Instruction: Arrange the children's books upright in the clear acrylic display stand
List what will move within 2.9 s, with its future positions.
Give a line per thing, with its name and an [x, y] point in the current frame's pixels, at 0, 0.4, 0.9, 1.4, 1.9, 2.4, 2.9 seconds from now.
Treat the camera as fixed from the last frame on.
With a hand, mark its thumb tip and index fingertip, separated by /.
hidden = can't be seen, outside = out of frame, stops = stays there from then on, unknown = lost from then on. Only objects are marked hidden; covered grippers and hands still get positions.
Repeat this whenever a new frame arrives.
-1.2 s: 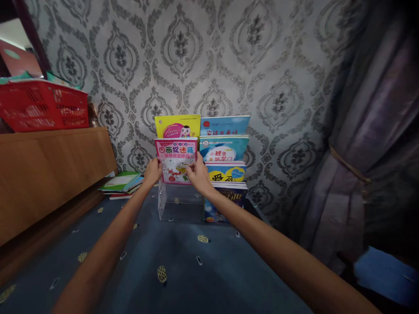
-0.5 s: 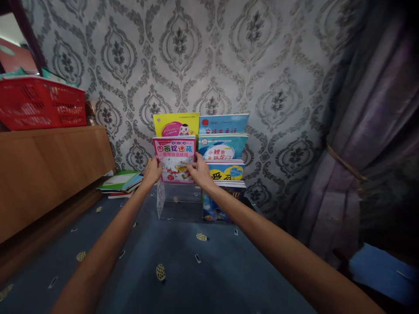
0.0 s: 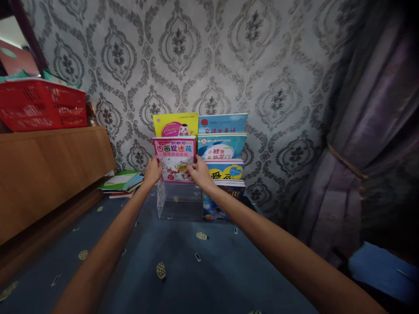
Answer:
left hand: [159, 162]/[160, 162] [159, 162]/[160, 162] [160, 162]/[160, 162] [159, 164]/[160, 163] [159, 167]/[159, 165] [155, 176]/[156, 169] [124, 200]/[123, 197]
right hand: [188, 167]/[190, 152] [187, 169]/[189, 160] [188, 170]/[189, 160] [188, 173]/[191, 160] [188, 176]/[193, 161] [184, 201]/[179, 192] [174, 251]/[167, 247]

